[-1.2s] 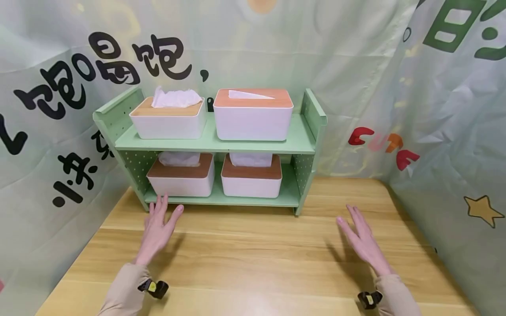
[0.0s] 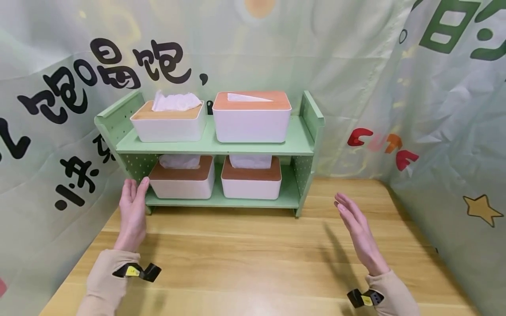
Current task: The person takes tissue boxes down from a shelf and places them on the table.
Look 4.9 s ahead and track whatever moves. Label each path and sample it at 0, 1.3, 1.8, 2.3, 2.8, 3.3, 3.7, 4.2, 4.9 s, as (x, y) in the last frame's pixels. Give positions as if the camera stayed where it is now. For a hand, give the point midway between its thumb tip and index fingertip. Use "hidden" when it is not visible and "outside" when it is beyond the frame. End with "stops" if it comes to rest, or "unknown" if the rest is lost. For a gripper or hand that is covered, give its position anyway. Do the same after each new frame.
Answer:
left hand: (135, 178) (119, 146) (118, 141) stops
right hand: (344, 200) (327, 183) (325, 183) (320, 176) (310, 158) (304, 143) (299, 133) (295, 122) (289, 113)

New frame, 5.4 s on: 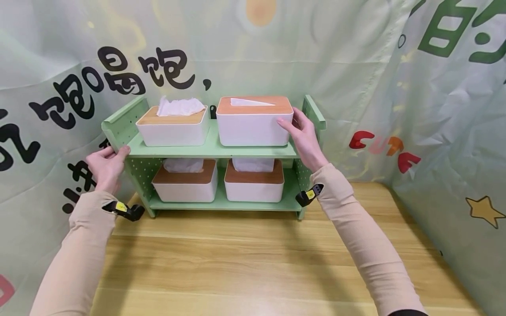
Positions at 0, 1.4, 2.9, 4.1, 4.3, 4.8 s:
right hand: (286, 111) (277, 105) (278, 104) (277, 107) stops

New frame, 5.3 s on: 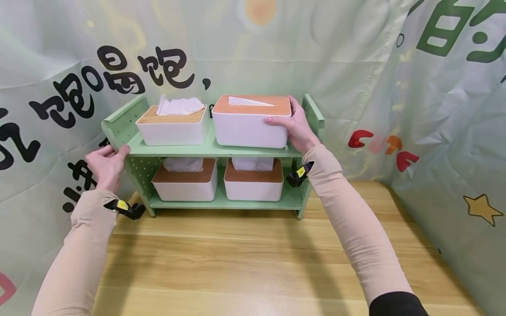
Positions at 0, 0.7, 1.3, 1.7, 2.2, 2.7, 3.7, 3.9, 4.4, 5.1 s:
tall white tissue box with orange wooden lid: (251, 120) (251, 121) (254, 124) (256, 126) (261, 132) (269, 138) (291, 157) (296, 162) (306, 175) (313, 197)
right hand: (276, 107) (277, 107) (282, 108) (287, 110) (292, 115) (303, 119) (321, 141) (327, 145) (336, 161) (343, 187)

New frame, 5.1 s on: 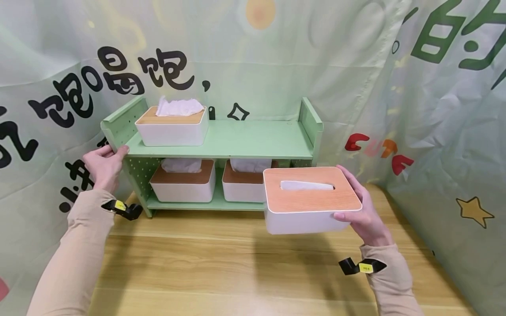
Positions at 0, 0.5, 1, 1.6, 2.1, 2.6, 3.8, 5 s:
tall white tissue box with orange wooden lid: (311, 198) (319, 207) (326, 214) (336, 220) (346, 224) (348, 224) (343, 217) (338, 206)
right hand: (340, 189) (346, 199) (354, 208) (365, 215) (374, 219) (376, 218) (366, 211) (363, 203)

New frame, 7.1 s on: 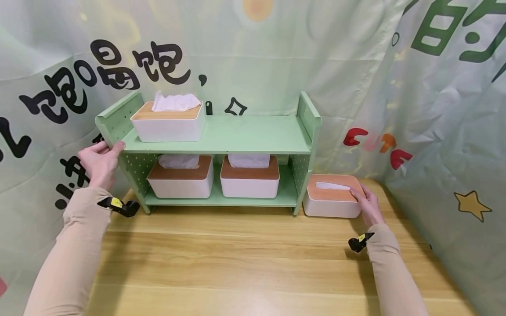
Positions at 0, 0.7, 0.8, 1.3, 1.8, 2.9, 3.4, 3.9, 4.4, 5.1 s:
right hand: (359, 184) (359, 184) (359, 183) (358, 184) (363, 184) (377, 182) (379, 175) (377, 167) (371, 159) (359, 147)

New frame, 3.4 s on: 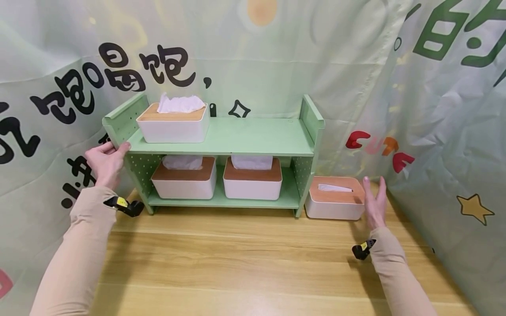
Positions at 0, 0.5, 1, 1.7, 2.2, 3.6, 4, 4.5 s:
right hand: (382, 178) (380, 170) (373, 162) (362, 149) (346, 147) (282, 141) (269, 132) (253, 123)

